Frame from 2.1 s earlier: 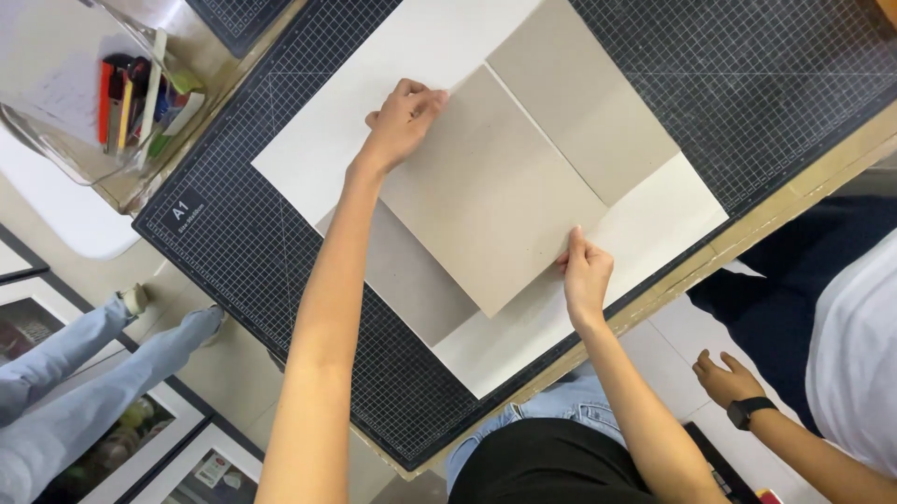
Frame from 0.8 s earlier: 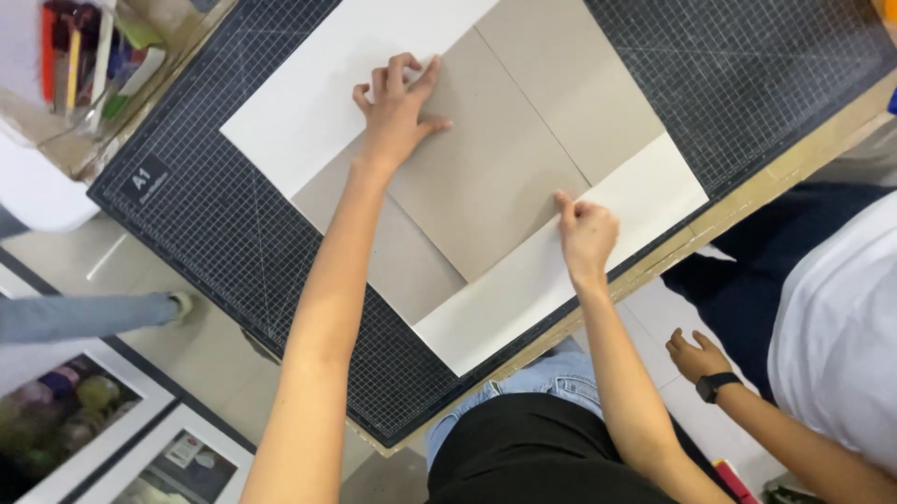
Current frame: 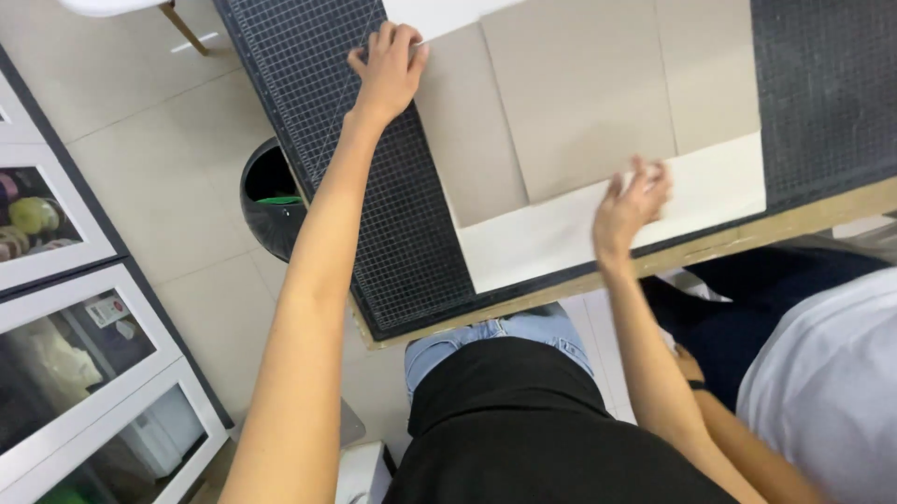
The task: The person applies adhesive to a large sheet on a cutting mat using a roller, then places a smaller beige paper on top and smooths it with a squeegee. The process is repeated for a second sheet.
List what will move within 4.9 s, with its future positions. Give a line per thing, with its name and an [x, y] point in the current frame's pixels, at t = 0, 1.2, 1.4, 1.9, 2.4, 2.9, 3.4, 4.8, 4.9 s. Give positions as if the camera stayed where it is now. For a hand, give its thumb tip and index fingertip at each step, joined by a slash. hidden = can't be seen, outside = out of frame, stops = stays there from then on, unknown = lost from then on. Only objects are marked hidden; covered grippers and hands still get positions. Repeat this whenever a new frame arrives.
narrow beige cardboard panel: [464, 126] [424, 172] [420, 174] [445, 125] [463, 123] [465, 123] [469, 137] [464, 121] [464, 121]
left hand: [421, 50]/[418, 47] [377, 213]/[433, 184] [374, 218]/[429, 185] [508, 182]/[448, 155] [529, 167]/[470, 147] [530, 168]/[473, 148] [533, 186]/[478, 156] [490, 32]/outside [488, 33]/outside
right hand: [618, 179]/[627, 166] [476, 277]/[468, 249] [538, 217]/[530, 199] [536, 162]/[510, 97] [515, 137]/[510, 96] [506, 150]/[510, 94] [511, 151]/[514, 92] outside outside

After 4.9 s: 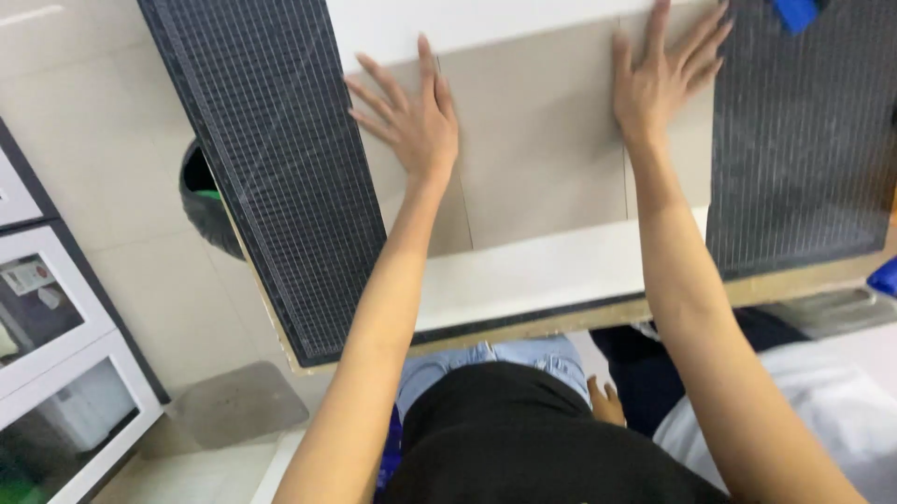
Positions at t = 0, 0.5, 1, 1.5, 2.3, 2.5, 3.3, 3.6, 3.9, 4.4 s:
large white paper sheet: [535, 126] [535, 126] [535, 126] [534, 135] [517, 213] [476, 183] [482, 116] stops
blue squeegee: [798, 11] hidden hidden hidden hidden hidden [747, 65] [423, 199] [336, 103] [306, 96]
left hand: [440, 76]/[419, 40] [492, 145]/[468, 104] [479, 231]/[470, 188] [361, 270]/[412, 251] [147, 204]/[141, 230] [211, 99]/[208, 128] [407, 288]/[419, 253] [408, 293]/[421, 257] [402, 292]/[416, 254] [406, 285]/[422, 252]
right hand: [618, 33]/outside [620, 154]/[678, 130] [719, 212]/[732, 209] [675, 271]/[716, 251] outside outside [723, 71]/[780, 27] [445, 193]/[432, 169] [354, 128]/[335, 110] [325, 114]/[304, 95]

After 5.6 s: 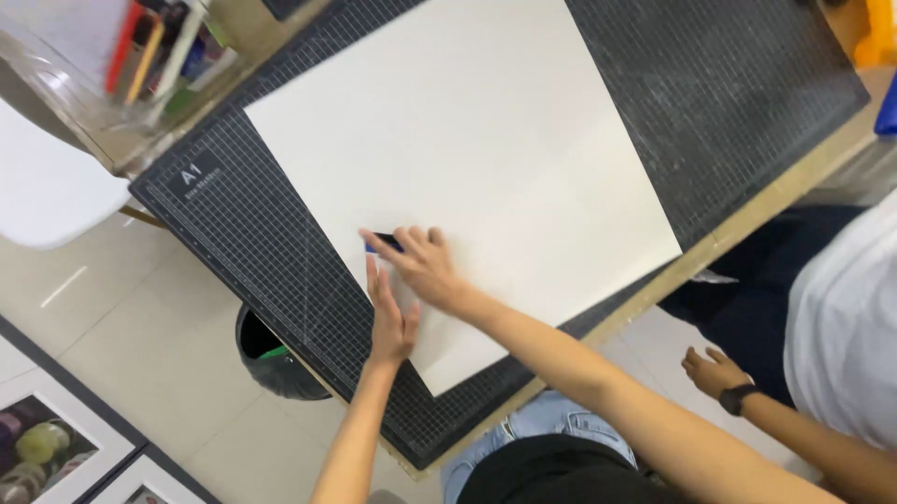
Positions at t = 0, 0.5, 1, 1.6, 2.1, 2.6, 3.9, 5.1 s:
blue squeegee: [381, 244] [398, 306] [432, 291] [423, 223] [358, 251] [338, 268] [406, 215] [478, 260]
left hand: [415, 305]/[385, 267] [394, 310]/[366, 266] [412, 295]/[393, 261] [414, 292]/[385, 274] [400, 335]/[363, 320] [392, 337]/[354, 321] [422, 311]/[392, 287] [421, 307]/[400, 281]
right hand: [403, 237]/[392, 217] [417, 309]/[398, 294] [453, 288]/[438, 275] [436, 219]/[412, 206] [379, 245]/[343, 247] [355, 259]/[336, 262] [408, 214]/[388, 197] [508, 255]/[504, 245]

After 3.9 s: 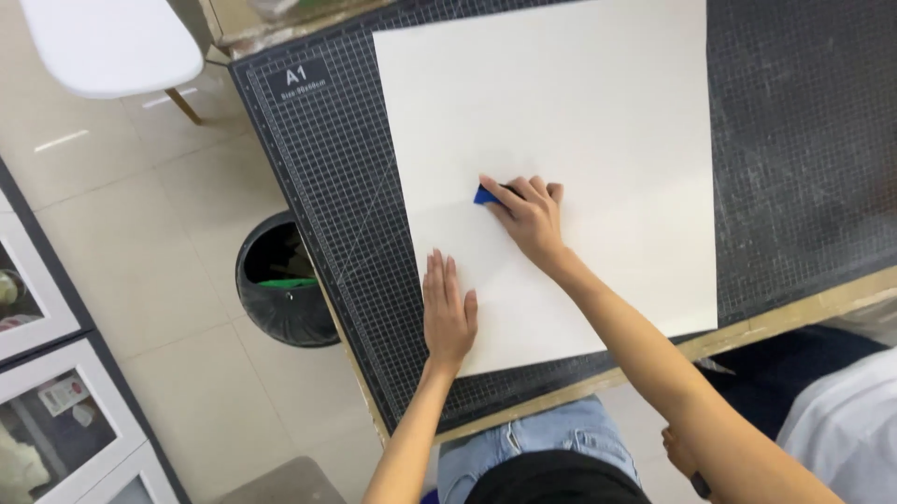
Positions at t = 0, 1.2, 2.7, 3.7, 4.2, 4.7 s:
blue squeegee: [491, 195] [532, 264] [657, 96] [690, 79] [690, 225] [735, 257]
right hand: [492, 194]/[483, 171] [563, 270]/[564, 258] [646, 104]/[657, 80] [665, 93]/[694, 76] [672, 230]/[700, 220] [720, 252]/[757, 239]

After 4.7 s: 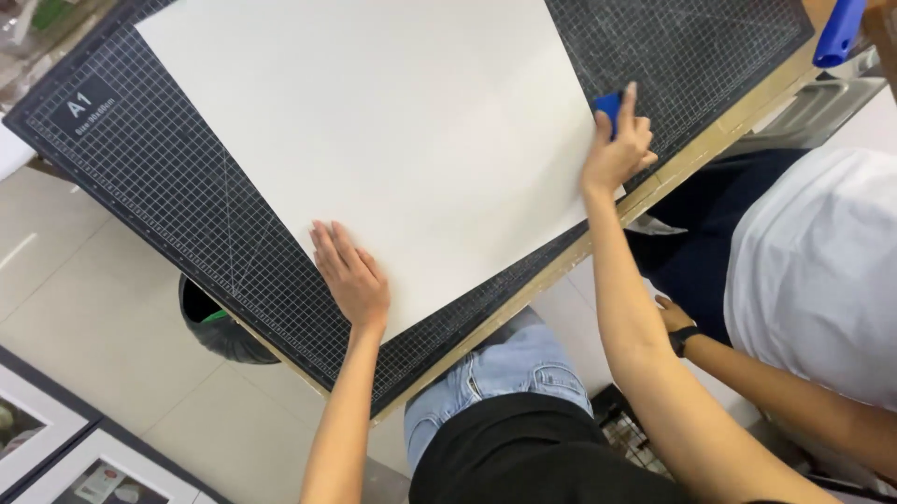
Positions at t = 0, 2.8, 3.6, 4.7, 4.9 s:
blue squeegee: [610, 111] [429, 187] [599, 105] outside [423, 181]
right hand: [593, 111]/[624, 82] [440, 208]/[429, 183] [587, 115]/[602, 87] outside [442, 156]/[423, 150]

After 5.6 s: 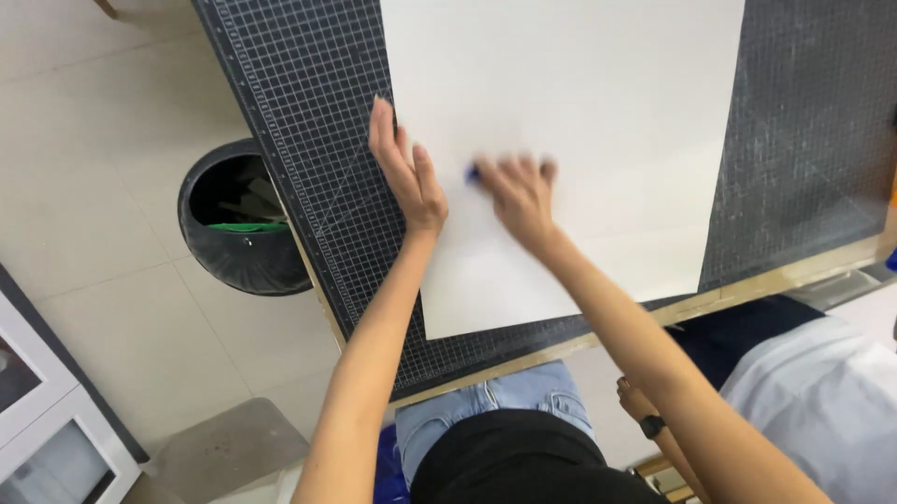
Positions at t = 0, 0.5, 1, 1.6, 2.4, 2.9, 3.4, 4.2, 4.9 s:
large white paper sheet: [561, 133] [561, 133] [561, 133] [561, 133] [561, 133] [561, 133] [561, 133] [560, 124] [581, 108]
blue squeegee: [478, 174] [405, 130] [627, 100] [634, 9] [463, 15] [443, 44] [624, 76] [673, 212] [746, 270]
left hand: [416, 146]/[387, 107] [425, 223]/[389, 194] [480, 196]/[451, 161] [499, 191]/[452, 149] [491, 200]/[446, 159] [492, 204]/[449, 164] [474, 196]/[449, 165] [452, 185]/[393, 167] [499, 84]/[486, 48]
right hand: [482, 171]/[480, 158] [418, 135]/[401, 120] [632, 107]/[635, 81] [628, 13]/outside [470, 40]/[467, 24] [472, 57]/[458, 19] [661, 93]/[672, 79] [662, 231]/[688, 213] [712, 310]/[724, 297]

